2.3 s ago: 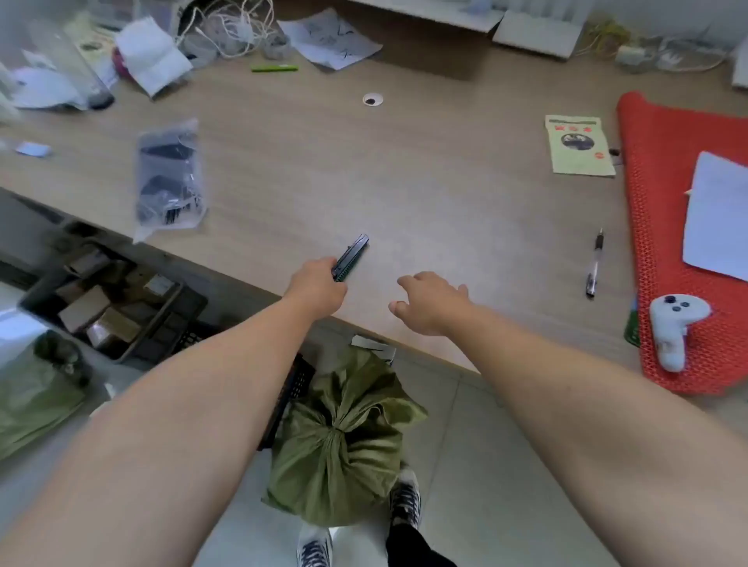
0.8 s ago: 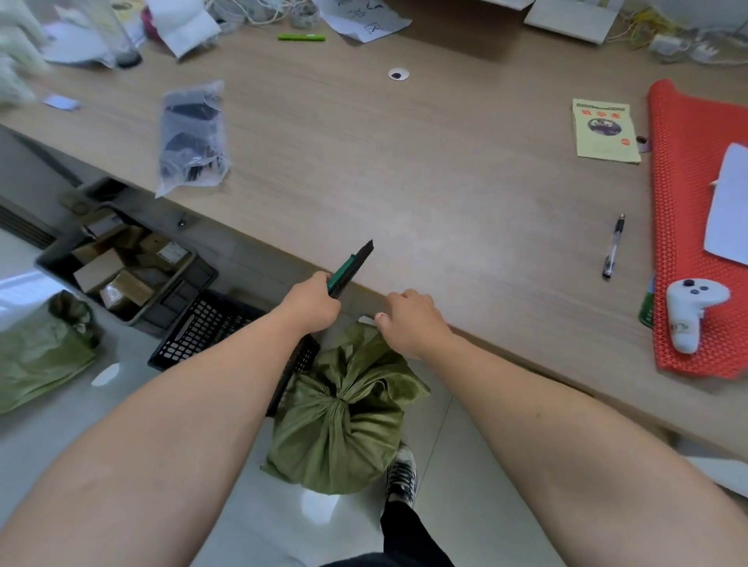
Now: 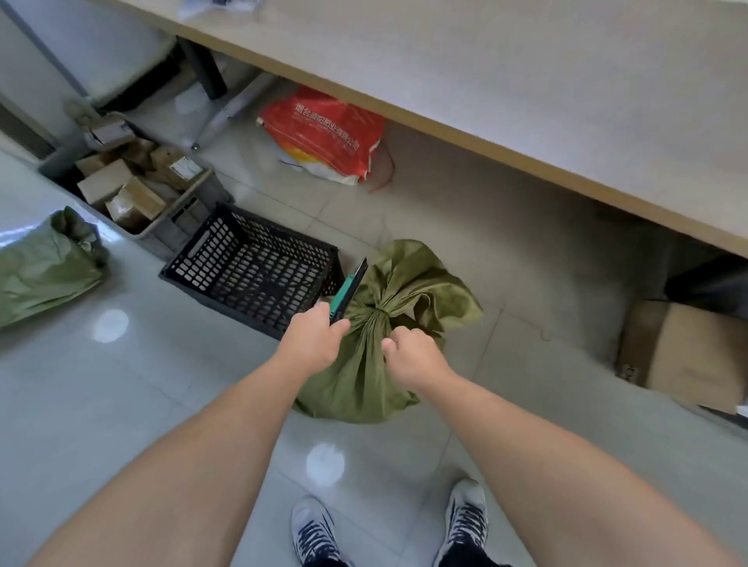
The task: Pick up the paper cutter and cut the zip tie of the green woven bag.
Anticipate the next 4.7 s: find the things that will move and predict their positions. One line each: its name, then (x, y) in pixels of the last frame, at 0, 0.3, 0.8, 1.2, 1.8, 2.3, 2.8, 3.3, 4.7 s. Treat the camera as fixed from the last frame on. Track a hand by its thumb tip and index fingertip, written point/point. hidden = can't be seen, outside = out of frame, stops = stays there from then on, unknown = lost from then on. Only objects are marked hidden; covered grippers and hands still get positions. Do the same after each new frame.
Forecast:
green and black paper cutter: (346, 292) (357, 316) (360, 334) (363, 335) (376, 335) (376, 330) (371, 330) (370, 332) (376, 336)
black zip tie: (378, 310) (378, 310) (378, 310) (386, 309) (402, 304) (402, 299) (401, 302) (398, 308) (404, 301)
left hand: (344, 318)/(327, 328) (357, 329)/(345, 333) (362, 343)/(350, 328) (363, 346)/(352, 341) (376, 347)/(370, 336) (373, 340)/(364, 328) (369, 341)/(363, 332) (368, 341)/(359, 340) (376, 345)/(375, 343)
right hand: (388, 338)/(395, 350) (391, 320)/(390, 321) (390, 317)/(387, 316) (389, 312)/(385, 310) (411, 307)/(399, 302) (408, 303)/(401, 301) (406, 306)/(400, 306) (405, 305)/(406, 321) (406, 302)/(401, 302)

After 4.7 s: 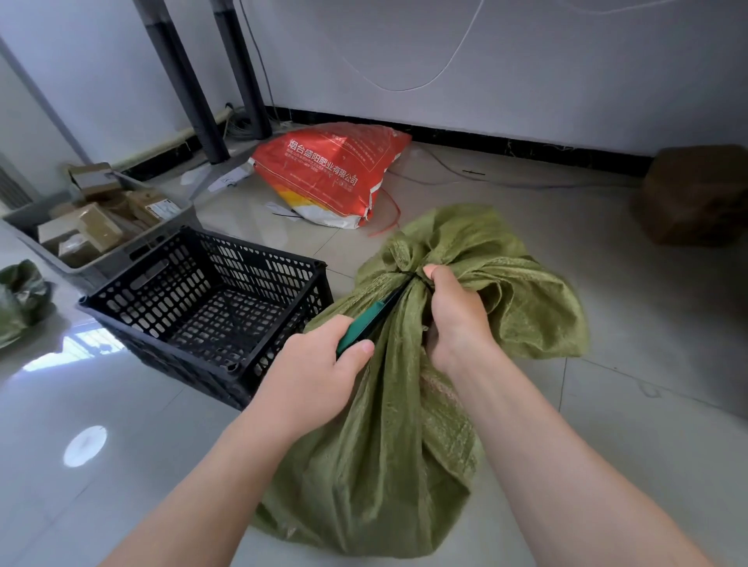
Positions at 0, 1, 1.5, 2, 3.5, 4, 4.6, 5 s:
green and black paper cutter: (368, 320) (373, 323) (373, 324) (374, 314) (395, 321) (381, 349) (332, 330) (359, 331)
green woven bag: (397, 386) (398, 390) (398, 392) (402, 385) (421, 373) (416, 387) (412, 387) (408, 390)
black zip tie: (418, 276) (417, 282) (416, 277) (417, 272) (423, 280) (415, 290) (424, 297) (414, 293)
left hand: (368, 337)/(367, 338) (373, 341)/(362, 361) (371, 342)/(358, 365) (374, 331)/(362, 335) (400, 332)/(391, 361) (394, 338)/(399, 359) (341, 316)/(350, 334) (372, 321)/(378, 334)
right hand: (422, 270)/(414, 280) (422, 274)/(417, 293) (428, 271)/(421, 293) (424, 266)/(413, 287) (434, 280)/(422, 289) (430, 290)/(421, 301) (437, 288)/(429, 295) (410, 275)/(403, 295)

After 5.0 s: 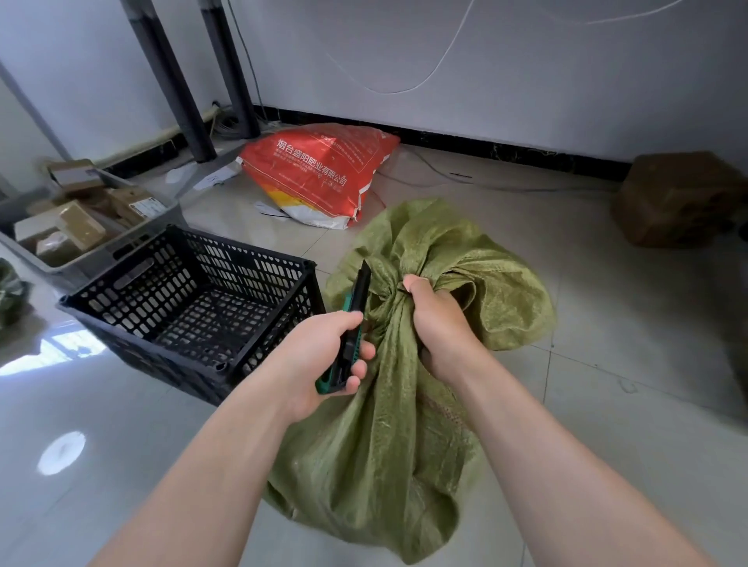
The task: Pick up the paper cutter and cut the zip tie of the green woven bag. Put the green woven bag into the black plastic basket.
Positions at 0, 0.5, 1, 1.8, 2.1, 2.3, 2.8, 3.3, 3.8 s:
green and black paper cutter: (349, 327) (347, 319) (353, 311) (298, 372) (341, 367) (317, 393) (321, 408) (317, 413) hidden
green woven bag: (397, 386) (402, 383) (404, 376) (387, 385) (417, 372) (430, 380) (423, 374) (424, 376) (438, 379)
black zip tie: (403, 291) (405, 284) (408, 287) (396, 317) (420, 302) (430, 309) (407, 320) (403, 325) hidden
left hand: (362, 317)/(369, 330) (358, 340)/(372, 310) (372, 341)/(381, 297) (297, 373)/(294, 363) (342, 370)/(351, 364) (315, 395)/(313, 392) (315, 402)/(305, 414) (310, 395)/(308, 392) (421, 309)/(422, 304)
right hand: (400, 273)/(392, 292) (407, 271)/(399, 290) (407, 275)/(398, 293) (402, 300)/(399, 319) (423, 284)/(427, 299) (436, 293)/(438, 310) (419, 300)/(415, 323) (413, 304)/(410, 329) (423, 285)/(429, 309)

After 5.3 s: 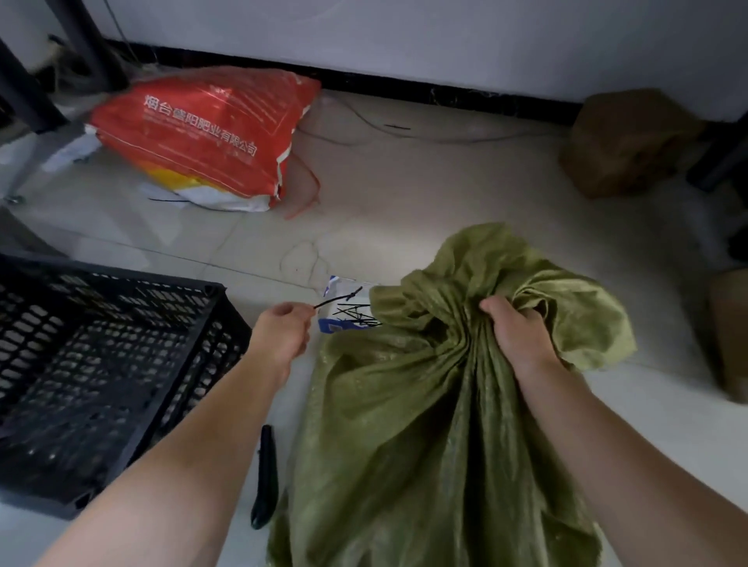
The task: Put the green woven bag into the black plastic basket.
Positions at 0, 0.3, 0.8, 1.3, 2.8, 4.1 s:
green woven bag: (450, 409) (442, 383) (446, 378) (438, 409) outside outside
black zip tie: (338, 298) (347, 305) (354, 303) hidden hidden hidden
left hand: (307, 313)/(316, 314) (322, 307)/(327, 312) (334, 314)/(341, 320) (318, 361)/(332, 385) outside outside
right hand: (486, 298)/(491, 318) (472, 288)/(467, 309) (475, 295)/(466, 314) (471, 275)/(480, 306) outside outside

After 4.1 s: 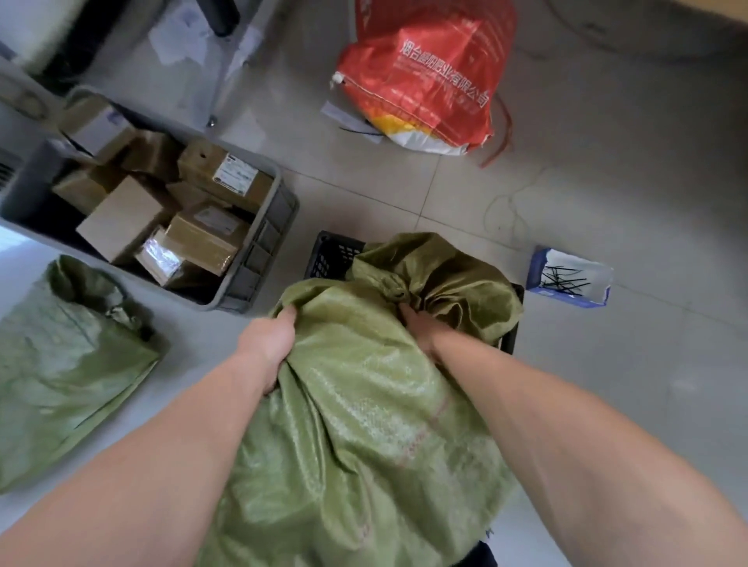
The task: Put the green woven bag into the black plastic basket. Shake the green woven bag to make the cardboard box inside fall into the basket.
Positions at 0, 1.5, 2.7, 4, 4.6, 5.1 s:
green woven bag: (368, 409) (409, 364) (428, 368) (470, 534) outside outside
left hand: (293, 294)/(293, 328) (366, 330)/(344, 312) (311, 446)/(327, 446) (203, 538)/outside outside unknown
right hand: (390, 317)/(406, 303) (486, 374)/(470, 372) (440, 505)/(437, 484) outside outside outside

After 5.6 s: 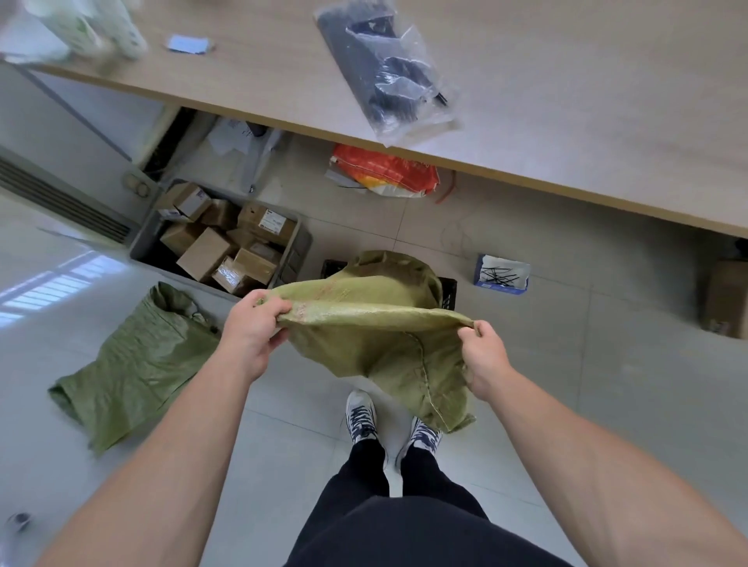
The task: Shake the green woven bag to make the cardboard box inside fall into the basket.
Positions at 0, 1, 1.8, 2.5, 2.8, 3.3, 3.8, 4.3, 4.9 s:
green woven bag: (380, 330) (377, 315) (373, 327) (377, 311) (384, 295) (376, 279) (378, 259) (386, 244) (377, 225)
left hand: (291, 306)/(285, 302) (366, 308)/(365, 318) (355, 291)/(364, 301) (371, 240)/(377, 251) (343, 202)/(362, 211) (292, 163)/(314, 180) (306, 108)/(329, 130) (302, 51)/(319, 64) (273, 16)/(295, 26)
right hand: (462, 331)/(455, 333) (389, 340)/(394, 299) (391, 302)/(387, 287) (400, 243)/(388, 241) (427, 220)/(411, 219) (446, 184)/(432, 191) (463, 137)/(447, 144) (475, 97)/(456, 101) (497, 35)/(474, 32)

